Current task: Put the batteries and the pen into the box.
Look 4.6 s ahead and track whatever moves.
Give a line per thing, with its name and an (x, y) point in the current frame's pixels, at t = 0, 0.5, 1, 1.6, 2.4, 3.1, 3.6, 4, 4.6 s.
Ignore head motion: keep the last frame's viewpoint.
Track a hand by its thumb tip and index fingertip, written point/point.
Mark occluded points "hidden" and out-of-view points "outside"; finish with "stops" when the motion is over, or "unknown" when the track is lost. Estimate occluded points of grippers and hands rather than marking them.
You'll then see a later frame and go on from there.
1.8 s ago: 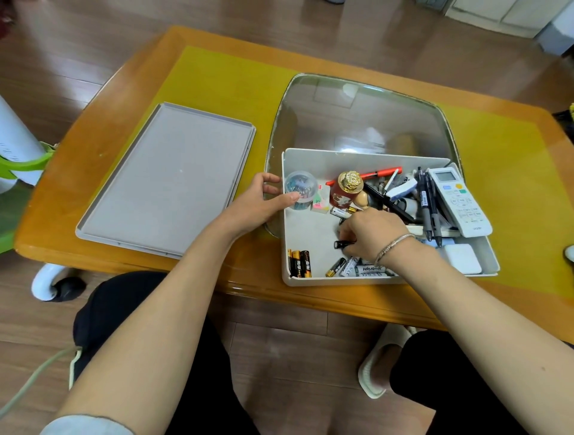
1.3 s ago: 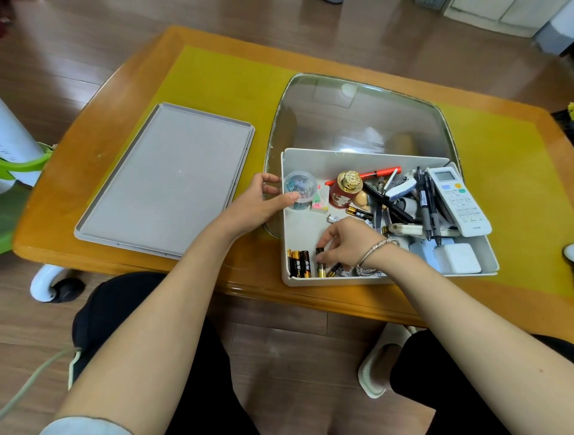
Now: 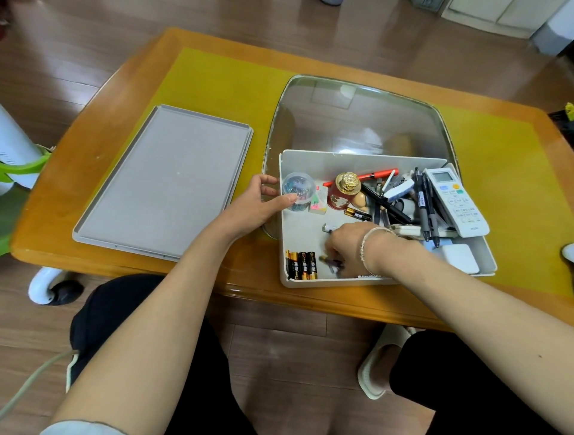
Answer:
black and gold battery: (330, 262) (349, 267) stops
black and gold battery: (358, 214) hidden hidden (349, 221) (327, 265) (320, 265) stops
black and gold battery: hidden hidden (359, 211) (359, 211) (359, 211) (359, 211) (354, 210) (354, 217) (349, 221)
right hand: (336, 267)/(336, 259) (345, 230)/(354, 220) (348, 245)/(345, 243) (345, 224)/(354, 215) (318, 248)/(325, 248) (323, 260)/(316, 252) (353, 221)/(354, 209) (356, 219)/(354, 206) (340, 228)/(340, 219)

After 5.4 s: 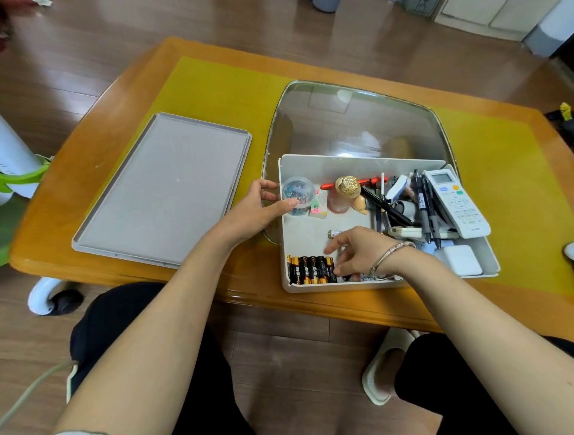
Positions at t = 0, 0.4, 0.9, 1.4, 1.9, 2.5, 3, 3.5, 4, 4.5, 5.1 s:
white battery: hidden (352, 253) (345, 251) (312, 233) (291, 243) (287, 241) stops
white battery: (335, 234) (335, 234) (335, 234) (335, 234) (335, 234) (353, 223) (348, 229) (305, 233) (296, 243) stops
white battery: hidden hidden hidden hidden hidden hidden hidden hidden hidden (326, 242) (308, 231)
left hand: (294, 194)/(277, 182) (295, 194)/(278, 182) (295, 195)/(278, 183) (295, 196)/(278, 184) (296, 196)/(279, 184) (288, 199)/(282, 189) (287, 213)/(280, 199) stops
right hand: (334, 272)/(325, 256) (351, 244)/(350, 242) (345, 246)/(346, 243) (308, 229)/(308, 220) (288, 239)/(285, 225) (348, 225)/(341, 215) (334, 225)/(334, 220) (294, 237)/(290, 226) (309, 236)/(292, 222) (317, 231)/(341, 231) (303, 227)/(302, 221)

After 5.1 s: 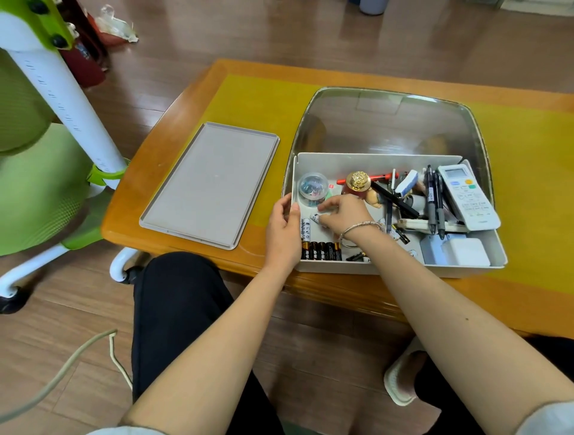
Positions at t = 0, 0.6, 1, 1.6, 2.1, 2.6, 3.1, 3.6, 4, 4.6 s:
black and gold battery: (356, 257) (356, 257) (356, 257) (357, 256) (360, 237) (357, 245) (347, 215) hidden hidden hidden
white battery: hidden hidden hidden hidden (371, 255) (354, 253) (352, 232) (328, 228) (321, 229) (321, 230)
right hand: (316, 217)/(316, 212) (319, 221)/(319, 208) (317, 221)/(316, 210) (364, 258)/(356, 249) (359, 242)/(366, 229) (349, 255)/(373, 244) (358, 232)/(358, 226) (326, 217)/(326, 208) (328, 223)/(321, 216) (334, 220)/(320, 217)

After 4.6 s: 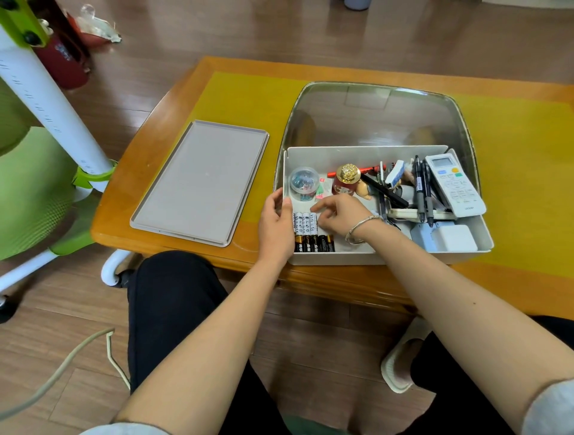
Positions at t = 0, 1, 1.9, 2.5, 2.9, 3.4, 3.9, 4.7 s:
white battery: hidden (332, 215) (321, 223) stops
white battery: hidden hidden hidden (371, 228) (351, 226) (327, 223) stops
white battery: hidden hidden hidden hidden hidden hidden (361, 238) (348, 230)
right hand: (326, 213)/(312, 211) (327, 215)/(327, 205) (344, 213)/(335, 203) (377, 223)/(373, 218) (361, 221)/(363, 221) (332, 217)/(325, 211) (354, 202)/(343, 196) (345, 224)/(345, 223)

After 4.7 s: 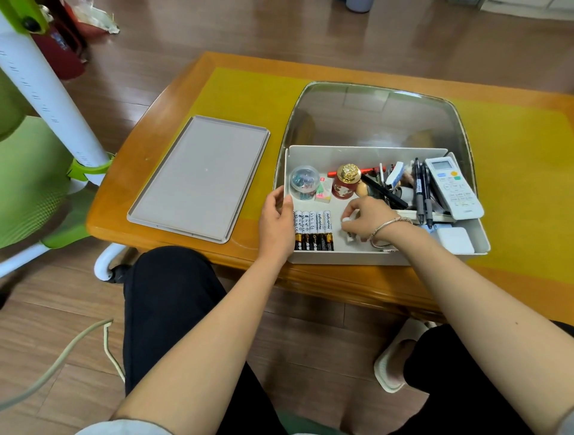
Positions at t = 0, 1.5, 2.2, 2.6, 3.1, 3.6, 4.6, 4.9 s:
black and gold battery: (393, 251) (393, 251) (393, 251) (376, 244) (356, 235) (353, 236) (346, 238) (350, 246)
white battery: (347, 230) (338, 235) (334, 221) stops
right hand: (344, 224)/(344, 222) (335, 243)/(342, 231) (371, 228)/(366, 218) (389, 244)/(379, 231) (373, 231)/(376, 230) (343, 250)/(344, 249) (352, 246)/(344, 230) (399, 219)/(385, 223)

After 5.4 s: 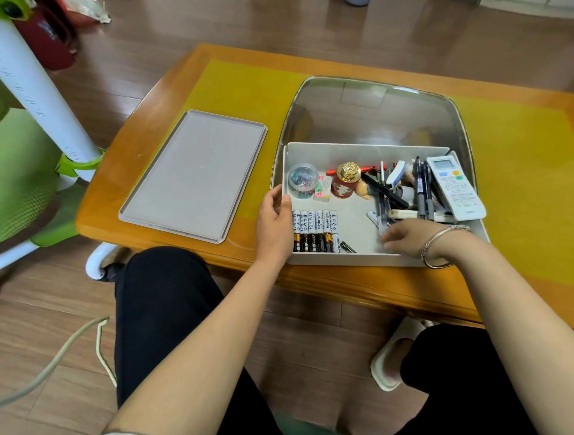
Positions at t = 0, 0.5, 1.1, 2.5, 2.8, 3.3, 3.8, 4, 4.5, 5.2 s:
white battery: (373, 218) (373, 218) hidden hidden hidden (385, 230) (346, 234) (351, 233) (342, 222) (341, 222)
black and gold battery: (386, 233) (378, 236) hidden hidden hidden (367, 234) stops
left hand: (287, 195)/(284, 187) (286, 194)/(283, 185) (287, 194)/(284, 186) (386, 250)/(383, 235) (394, 243)/(407, 246) (380, 232)/(382, 223) (309, 177)/(301, 162) (293, 185)/(286, 151) (293, 190)/(288, 160) (291, 192)/(289, 163)
right hand: (381, 245)/(378, 242) (378, 249)/(381, 252) (381, 227)/(371, 228) (422, 237)/(408, 243) (430, 240)/(407, 248) (392, 233)/(392, 231) (347, 227)/(350, 245) (355, 225)/(359, 245) (347, 226)/(349, 212) (381, 206)/(375, 205)

